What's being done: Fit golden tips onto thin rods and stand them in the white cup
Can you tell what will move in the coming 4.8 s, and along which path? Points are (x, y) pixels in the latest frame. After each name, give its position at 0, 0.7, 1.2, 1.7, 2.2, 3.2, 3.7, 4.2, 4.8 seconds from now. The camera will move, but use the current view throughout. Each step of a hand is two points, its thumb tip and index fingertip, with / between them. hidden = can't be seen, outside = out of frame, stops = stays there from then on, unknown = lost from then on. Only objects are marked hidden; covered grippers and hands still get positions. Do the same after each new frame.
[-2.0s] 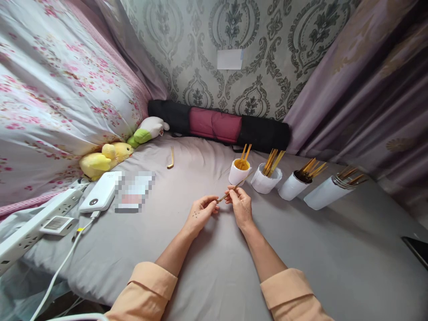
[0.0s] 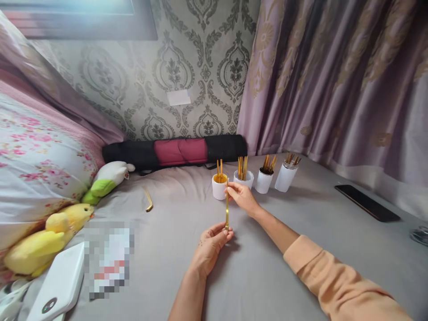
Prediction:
slim golden spoon: (227, 208) (231, 205) (231, 195) (237, 163) (231, 163) (224, 170) stops
left hand: (228, 230)/(227, 224) (228, 230)/(228, 224) (222, 224)/(223, 221) (214, 221)/(217, 217) stops
right hand: (227, 188)/(224, 185) (235, 181)/(235, 177) (240, 169)/(239, 167) (250, 141)/(250, 140) (241, 143)/(240, 140) (226, 156)/(224, 154) stops

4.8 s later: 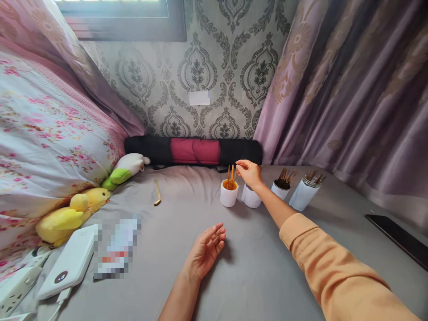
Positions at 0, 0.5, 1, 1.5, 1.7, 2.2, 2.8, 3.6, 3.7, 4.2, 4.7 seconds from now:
left hand: (216, 228)/(220, 224) (217, 228)/(221, 224) (217, 228)/(221, 224) (215, 227)/(219, 222) (214, 227)/(217, 221) (214, 228)/(217, 222) (214, 229)/(217, 222) (196, 220)/(196, 215) (187, 214)/(186, 210) (172, 192)/(170, 192) (169, 194)/(166, 194)
right hand: (237, 166)/(235, 163) (236, 167)/(234, 164) (244, 170)/(240, 165) (250, 211)/(246, 208) (246, 222)/(242, 219) (245, 224)/(242, 219) (245, 225)/(242, 221) (246, 222)/(242, 220) stops

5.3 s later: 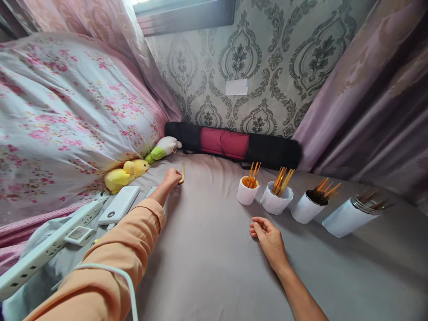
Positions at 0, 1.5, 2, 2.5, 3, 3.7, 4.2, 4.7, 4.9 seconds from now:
slim golden spoon: (183, 175) (183, 175) (183, 175) (183, 175) (184, 175) (184, 173) (186, 175) (191, 178) (194, 183)

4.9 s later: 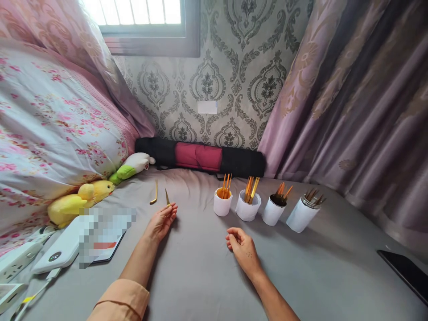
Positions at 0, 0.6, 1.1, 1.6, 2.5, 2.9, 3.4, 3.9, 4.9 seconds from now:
slim golden spoon: (168, 200) (176, 211) (188, 219) (192, 220) (204, 221) (209, 222) (211, 226) (210, 228) (209, 222)
left hand: (173, 208)/(174, 204) (186, 223)/(187, 217) (197, 234)/(200, 227) (200, 239)/(203, 231) (209, 247)/(215, 238) (211, 248)/(218, 242) (212, 250)/(220, 248) (215, 253)/(221, 252) (210, 251)/(214, 246)
right hand: (230, 234)/(227, 232) (227, 232)/(226, 230) (207, 222)/(206, 225) (210, 219)/(206, 224) (213, 214)/(208, 218) (213, 214)/(209, 218) (214, 213)/(209, 217) (207, 221)/(207, 217) (207, 221)/(204, 216)

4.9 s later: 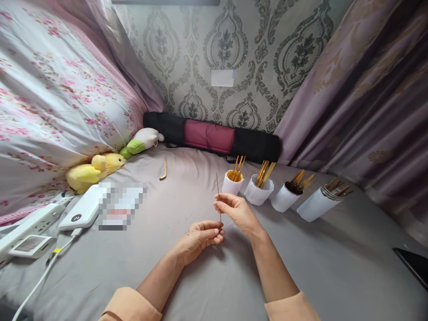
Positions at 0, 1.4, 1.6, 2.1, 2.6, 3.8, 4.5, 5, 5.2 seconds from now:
slim golden spoon: (219, 203) (225, 206) (227, 207) (231, 208) (230, 211) (237, 196) (256, 163) (248, 163) (245, 164)
left hand: (220, 231)/(223, 227) (219, 231)/(220, 221) (219, 232)/(220, 222) (220, 235)/(222, 225) (219, 236)/(222, 225) (213, 222)/(217, 219) (204, 211)/(209, 208) stops
right hand: (218, 203)/(215, 197) (227, 197)/(227, 190) (232, 194)/(233, 185) (241, 189)/(248, 176) (242, 188)/(248, 177) (259, 168)/(261, 167) (278, 143)/(279, 141) (261, 143)/(262, 141) (254, 144)/(255, 143)

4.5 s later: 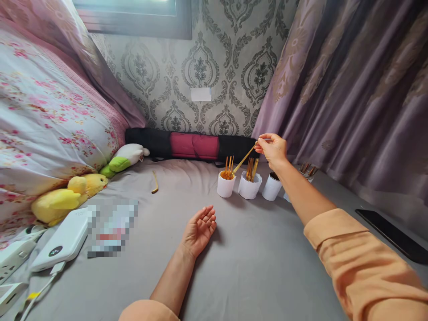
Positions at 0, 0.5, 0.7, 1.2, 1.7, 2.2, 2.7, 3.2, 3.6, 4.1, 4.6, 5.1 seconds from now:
slim golden spoon: (245, 158) (238, 159) (235, 160) (229, 164) (227, 166) stops
right hand: (258, 139)/(259, 137) (246, 141)/(246, 140) (240, 143)/(240, 142) (231, 149)/(230, 149) (227, 155)/(225, 153) (226, 157)/(223, 156) (226, 156)/(224, 156) (227, 156)/(224, 155) (228, 156)/(226, 154) (234, 154)/(231, 152) (239, 157)/(236, 155) (232, 171)/(230, 169)

